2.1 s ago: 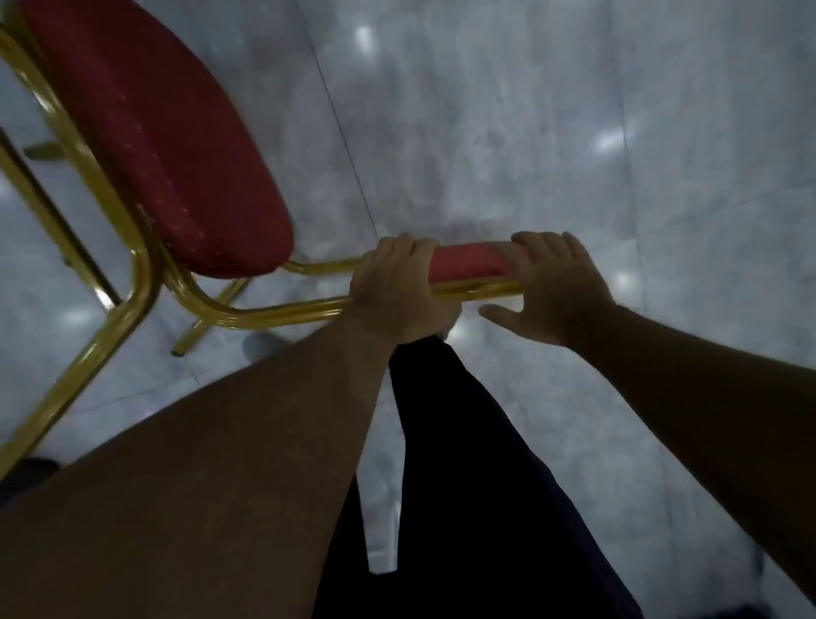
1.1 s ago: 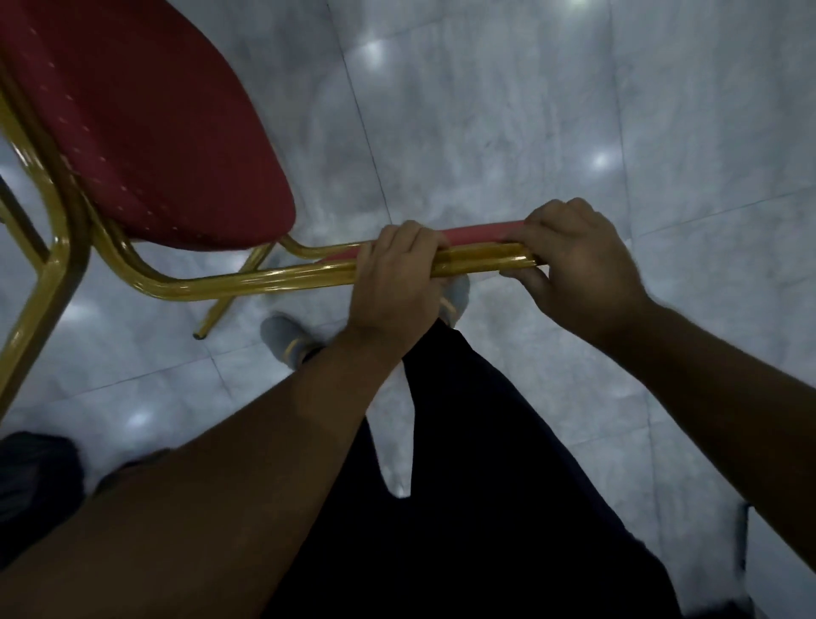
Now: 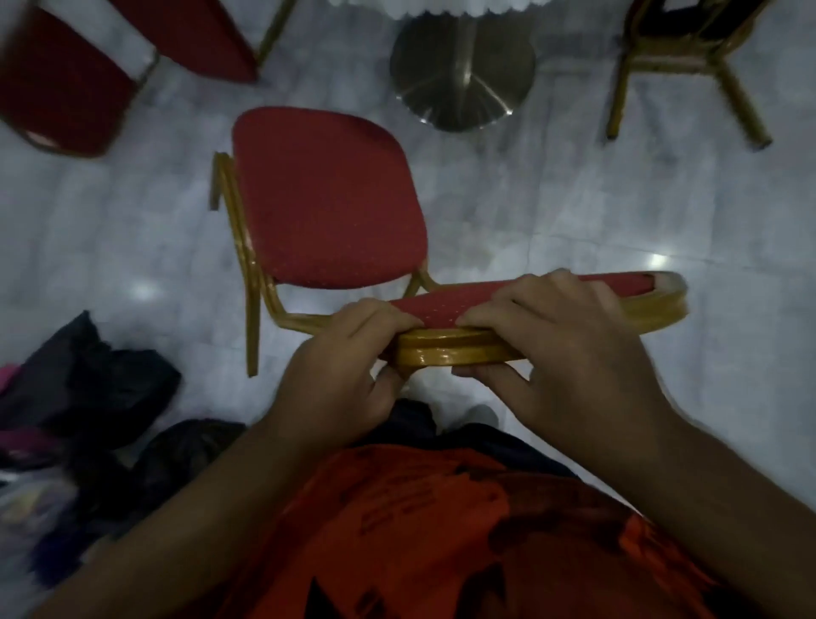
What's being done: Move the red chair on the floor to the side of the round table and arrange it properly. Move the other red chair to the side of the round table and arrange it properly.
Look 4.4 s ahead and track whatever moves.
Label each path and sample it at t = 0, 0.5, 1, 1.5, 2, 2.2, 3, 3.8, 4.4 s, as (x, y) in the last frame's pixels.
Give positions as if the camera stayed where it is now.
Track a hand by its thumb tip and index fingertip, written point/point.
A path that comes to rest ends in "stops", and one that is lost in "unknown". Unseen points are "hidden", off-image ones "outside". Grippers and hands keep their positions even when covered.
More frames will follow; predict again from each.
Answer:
red chair with gold frame: (344, 243) (246, 311) (106, 301) (248, 236) (336, 154) (346, 107) (334, 50) (362, 34) (660, 20)
left hand: (401, 359)/(415, 325) (397, 420)/(373, 368) (203, 416)/(176, 400) (293, 362)/(279, 336) (336, 256)/(331, 220) (348, 207)/(335, 170) (330, 79)/(313, 106) (477, 66)/(457, 83) outside
right hand: (461, 364)/(465, 323) (453, 397)/(415, 363) (241, 419)/(297, 368) (331, 371)/(388, 343) (386, 257)/(435, 245) (389, 207)/(443, 193) (404, 88)/(442, 118) (616, 142)/(664, 121) outside

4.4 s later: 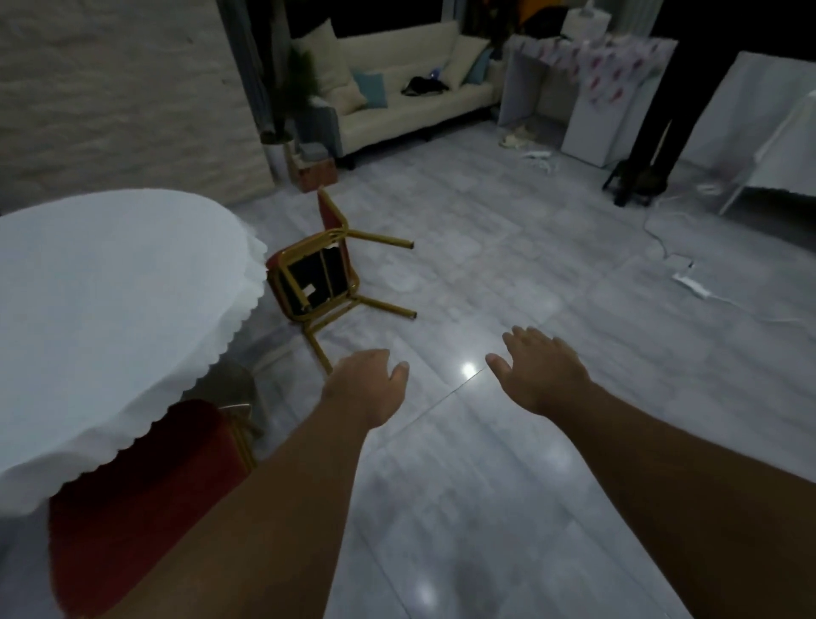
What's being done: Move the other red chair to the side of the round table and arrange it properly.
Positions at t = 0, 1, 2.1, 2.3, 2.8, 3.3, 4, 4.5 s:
red chair with gold frame: (319, 274) (319, 274) (319, 274) (319, 274) (319, 274) (319, 274) (336, 272) (340, 274)
left hand: (401, 360)/(385, 355) (482, 187)/(466, 191) (416, 122)/(404, 130) (397, 118)/(385, 125) (341, 131)/(330, 140) (324, 148)/(318, 159) (331, 196)/(322, 205) (330, 199)/(326, 205)
right hand: (490, 351)/(507, 329) (515, 185)/(521, 181) (434, 114)/(432, 115) (408, 111)/(404, 113) (345, 116)/(337, 117) (319, 134)/(308, 139) (327, 189)/(317, 194) (330, 194)/(324, 195)

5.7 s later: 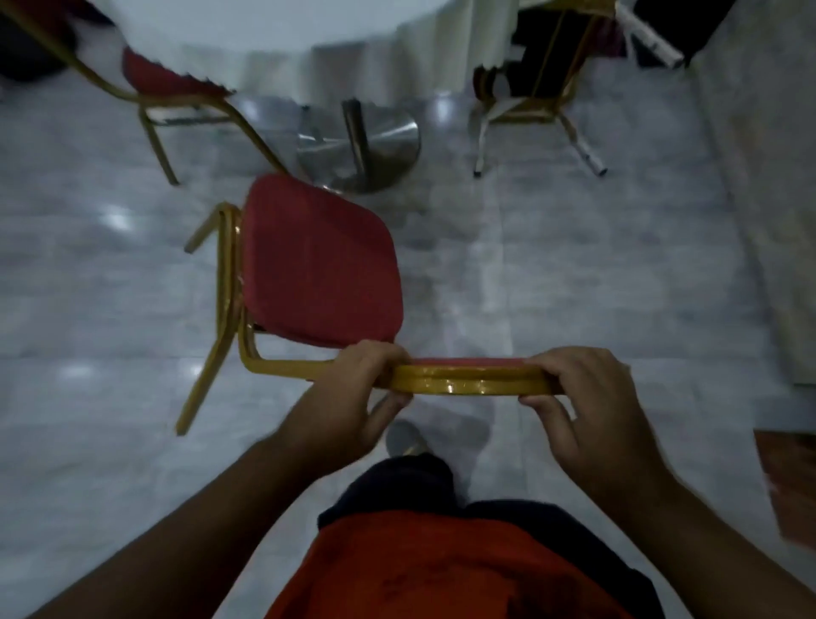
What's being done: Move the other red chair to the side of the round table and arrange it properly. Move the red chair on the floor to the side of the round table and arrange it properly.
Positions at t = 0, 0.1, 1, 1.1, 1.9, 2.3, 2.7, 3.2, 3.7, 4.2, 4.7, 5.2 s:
red chair with gold frame: (325, 294) (308, 302) (169, 348) (163, 348) (250, 255) (289, 192) (284, 171) (275, 163) (265, 157) (327, 195) stops
left hand: (412, 390)/(413, 363) (423, 422)/(423, 385) (87, 544)/(76, 505) (53, 542)/(32, 514) (115, 343)/(114, 331) (181, 195)/(151, 202) (166, 151)/(151, 168) (155, 133)/(142, 148) (151, 122)/(156, 130) (395, 108)/(407, 109) (686, 98)/(668, 81) (797, 4)/outside
right hand: (525, 389)/(527, 372) (477, 408)/(480, 384) (164, 528)/(190, 487) (131, 526)/(177, 490) (168, 347)/(203, 329) (233, 185)/(262, 198) (235, 149)/(267, 167) (222, 129)/(256, 150) (223, 133)/(254, 152) (472, 156)/(500, 164) (771, 152)/(812, 152) outside

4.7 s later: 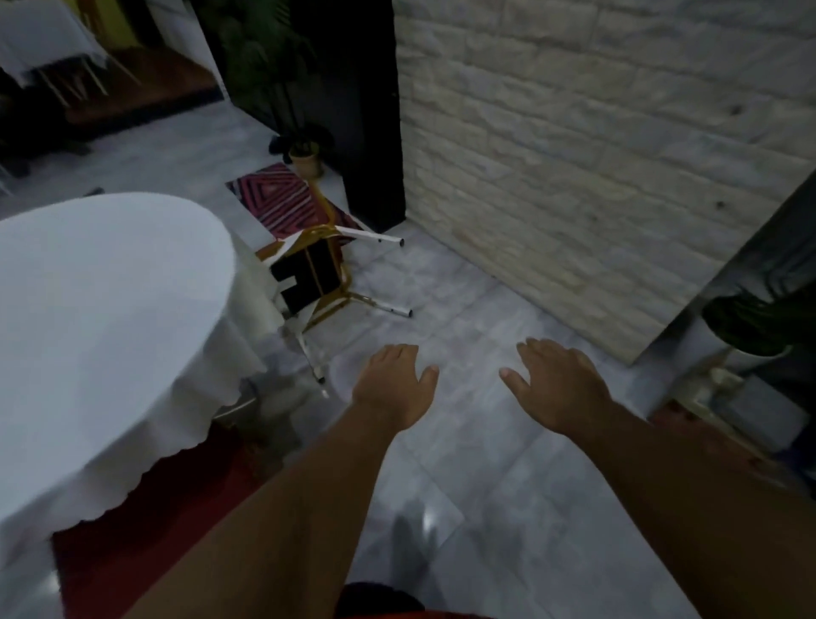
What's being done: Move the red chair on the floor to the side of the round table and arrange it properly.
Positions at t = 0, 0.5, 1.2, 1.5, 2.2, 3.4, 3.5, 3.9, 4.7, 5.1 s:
red chair with white-wrapped legs: (310, 271) (310, 271) (310, 271) (310, 271) (310, 271) (327, 275) (326, 275) (320, 263) (333, 238) (351, 237)
left hand: (431, 362)/(411, 344) (440, 240)/(423, 235) (449, 154)/(430, 157) (417, 135)/(400, 139) (357, 117)/(342, 128) (322, 189)/(315, 194) (319, 189)/(314, 194) (317, 174)/(312, 175) (343, 118)/(333, 119) (375, 104)/(367, 106)
right hand: (505, 365)/(522, 338) (486, 230)/(497, 217) (468, 147)/(468, 141) (427, 127)/(427, 124) (364, 118)/(355, 118) (317, 183)/(313, 187) (316, 183)/(313, 187) (311, 164)/(308, 169) (332, 102)/(325, 109) (368, 91)/(359, 98)

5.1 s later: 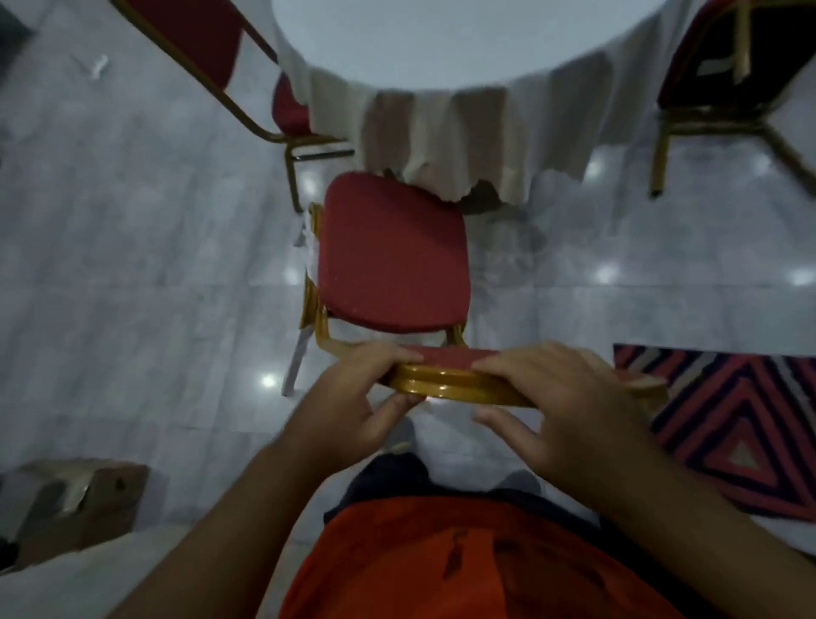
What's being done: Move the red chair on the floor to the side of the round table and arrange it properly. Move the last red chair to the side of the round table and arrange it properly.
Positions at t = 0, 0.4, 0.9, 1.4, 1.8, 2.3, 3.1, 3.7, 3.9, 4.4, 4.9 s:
red chair with white-wrapped legs: (393, 281) (357, 282) (329, 286) (378, 269) (443, 253) (444, 239) (437, 229) (430, 217) (425, 216) (423, 243) (423, 243)
left hand: (419, 387)/(423, 355) (323, 410)/(329, 369) (320, 414)/(302, 386) (351, 338)/(322, 331) (432, 317)/(399, 301) (412, 256)/(392, 263) (380, 218)/(367, 229) (413, 210)/(407, 221) (485, 201)/(485, 209) (776, 202)/(746, 184) outside
right hand: (477, 409)/(482, 369) (475, 409)/(467, 380) (375, 425)/(372, 384) (363, 333)/(383, 315) (434, 318)/(460, 307) (451, 244)/(483, 257) (419, 213)/(456, 231) (443, 226)/(460, 239) (489, 222)/(517, 230) outside outside

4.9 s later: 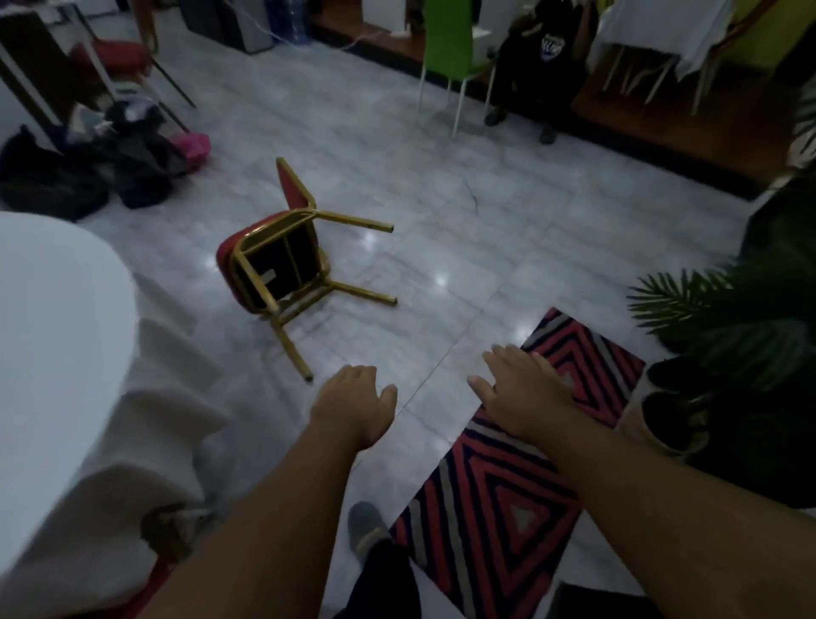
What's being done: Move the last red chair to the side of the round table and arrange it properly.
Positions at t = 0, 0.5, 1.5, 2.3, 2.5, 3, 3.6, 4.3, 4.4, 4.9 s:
red chair with gold frame: (277, 258) (277, 258) (277, 258) (277, 258) (277, 258) (293, 256) (303, 271) (302, 237) (305, 235) (335, 228)
left hand: (389, 384)/(370, 373) (434, 224)/(420, 224) (411, 101)/(399, 112) (324, 94)/(317, 108) (304, 100)/(300, 114) (294, 146)/(287, 156) (291, 165)/(287, 171) (299, 107)/(295, 111) (307, 102)/(303, 107) (352, 80)/(346, 85)
right hand: (473, 373)/(486, 345) (488, 230)/(504, 221) (445, 86)/(448, 85) (331, 76)/(323, 79) (306, 80)/(299, 84) (285, 134)/(274, 136) (288, 157)/(283, 160) (294, 96)/(287, 102) (301, 89)/(291, 96) (338, 68)/(331, 75)

